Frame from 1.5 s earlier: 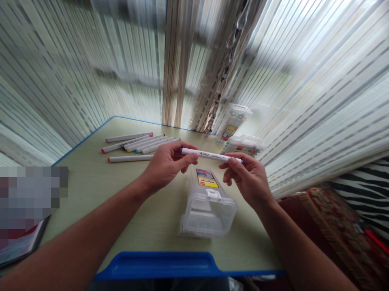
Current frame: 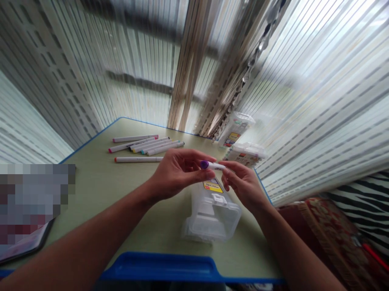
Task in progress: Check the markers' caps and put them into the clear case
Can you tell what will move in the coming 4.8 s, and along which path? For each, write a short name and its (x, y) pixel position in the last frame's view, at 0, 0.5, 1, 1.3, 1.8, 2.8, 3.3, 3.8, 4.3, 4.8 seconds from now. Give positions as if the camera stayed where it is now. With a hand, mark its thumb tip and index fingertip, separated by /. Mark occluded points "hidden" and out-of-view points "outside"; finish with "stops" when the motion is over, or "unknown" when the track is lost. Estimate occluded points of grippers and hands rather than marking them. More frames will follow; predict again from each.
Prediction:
white marker with purple cap: (216, 167) (216, 166) (214, 160) (215, 160) (218, 164) (222, 161) (217, 165) (221, 162) stops
left hand: (215, 179)/(217, 164) (216, 178)/(216, 164) (211, 165)/(211, 156) (205, 158)/(203, 155) (205, 162)/(202, 160) (209, 163)/(205, 157) (217, 173)/(211, 163) (205, 162)/(200, 159) (208, 163)/(202, 159) (218, 172)/(208, 162)
right hand: (223, 171)/(219, 164) (223, 171)/(219, 164) (225, 169)/(221, 164) (229, 167)/(227, 163) (233, 171)/(232, 167) (239, 164)/(236, 162) (232, 167)/(228, 166) (236, 167)/(235, 164) (238, 172)/(238, 167) (235, 165)/(232, 163)

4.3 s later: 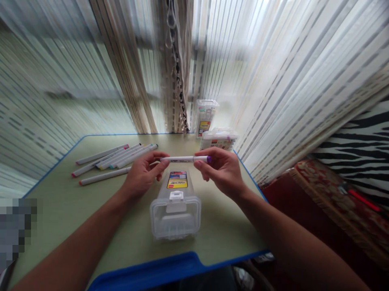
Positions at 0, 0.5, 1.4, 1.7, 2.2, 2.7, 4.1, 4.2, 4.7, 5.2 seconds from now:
white marker with purple cap: (185, 159) (180, 160) (183, 160) (185, 159) (183, 158) (181, 157) (181, 158) (181, 158) (182, 158) (175, 159)
left hand: (172, 162)/(169, 159) (171, 171)/(163, 163) (169, 163)/(166, 161) (171, 164)/(168, 160) (168, 162)/(165, 161) (162, 160)/(165, 156) (166, 163)/(166, 157) (167, 163)/(166, 157) (159, 155)/(162, 173) (150, 157)/(156, 174)
right hand: (193, 165)/(196, 159) (197, 157)/(196, 155) (194, 163)/(197, 159) (194, 164)/(198, 160) (196, 160)/(198, 158) (197, 156)/(195, 155) (198, 154)/(195, 158) (198, 153)/(195, 159) (197, 155)/(194, 158) (200, 150)/(195, 153)

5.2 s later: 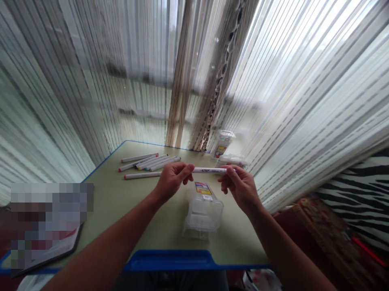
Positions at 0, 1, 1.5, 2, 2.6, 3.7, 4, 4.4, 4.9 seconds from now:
white marker with purple cap: (209, 171) (217, 203) (225, 232) (208, 228) (203, 224) (191, 212) (192, 210) (196, 208) (197, 208)
left hand: (195, 166)/(193, 179) (191, 169)/(199, 172) (193, 171)/(200, 173) (198, 175)/(202, 177) (199, 177)/(203, 179) (201, 181)/(205, 183) stops

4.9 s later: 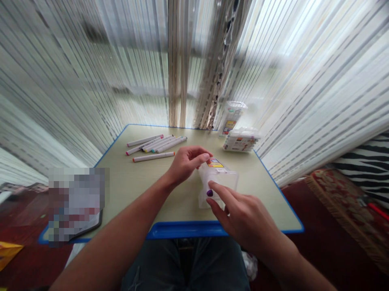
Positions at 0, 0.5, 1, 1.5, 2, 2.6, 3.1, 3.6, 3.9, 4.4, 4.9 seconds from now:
white marker with orange cap: (154, 157) (154, 157) (153, 155) (192, 122) (220, 128) (216, 131) (214, 133) (212, 133) (211, 133) (222, 131) (220, 131)
left hand: (211, 157)/(213, 158) (180, 145)/(184, 145) (172, 154)/(172, 155) (177, 115)/(174, 113) (197, 131)/(193, 131) (197, 137)/(197, 140) (197, 141)/(196, 138) (197, 140)/(197, 139) (196, 141)/(195, 139) (206, 148)/(204, 142) (204, 141)/(202, 133)
right hand: (212, 200)/(208, 185) (233, 142)/(229, 141) (221, 143)/(218, 145) (226, 137)/(222, 142) (225, 137)/(222, 136) (225, 138)/(224, 136) (222, 140)/(222, 136) (222, 140)/(220, 135) (221, 141)/(220, 138) (225, 136)/(222, 134) (222, 143)/(218, 141)

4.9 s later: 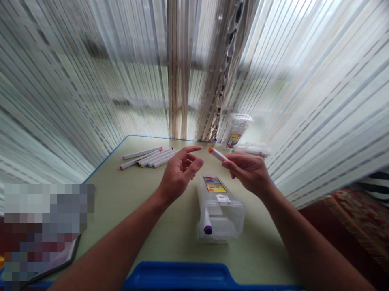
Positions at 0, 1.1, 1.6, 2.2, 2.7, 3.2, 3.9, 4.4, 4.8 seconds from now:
white marker with orange cap: (220, 156) (209, 157) (210, 157) (211, 159) (211, 158) (211, 156) (211, 154) (212, 156) (212, 158)
left hand: (203, 160)/(202, 150) (195, 156)/(192, 154) (200, 160)/(198, 156) (203, 161)/(201, 159) (199, 157)/(200, 156) (192, 153)/(197, 153) (190, 151)/(196, 152) (199, 155)/(198, 154) (203, 160)/(200, 158)
right hand: (225, 162)/(220, 159) (228, 160)/(223, 155) (227, 159)/(225, 154) (224, 161)/(224, 158) (227, 157)/(225, 156) (232, 154)/(226, 153) (236, 151)/(226, 151) (229, 156)/(227, 153) (225, 159)/(225, 155)

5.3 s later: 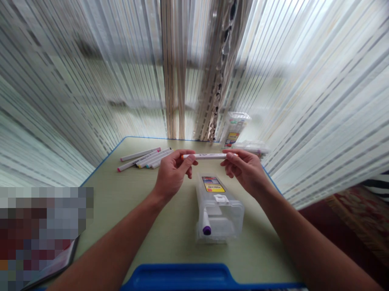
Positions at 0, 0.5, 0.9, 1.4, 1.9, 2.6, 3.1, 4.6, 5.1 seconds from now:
left hand: (197, 157)/(196, 154) (190, 152)/(195, 152) (189, 151)/(194, 152) (188, 151)/(195, 152) (188, 151)/(194, 153) (188, 151)/(194, 153) (189, 152)/(194, 153) (200, 159)/(198, 158) (198, 157)/(197, 156)

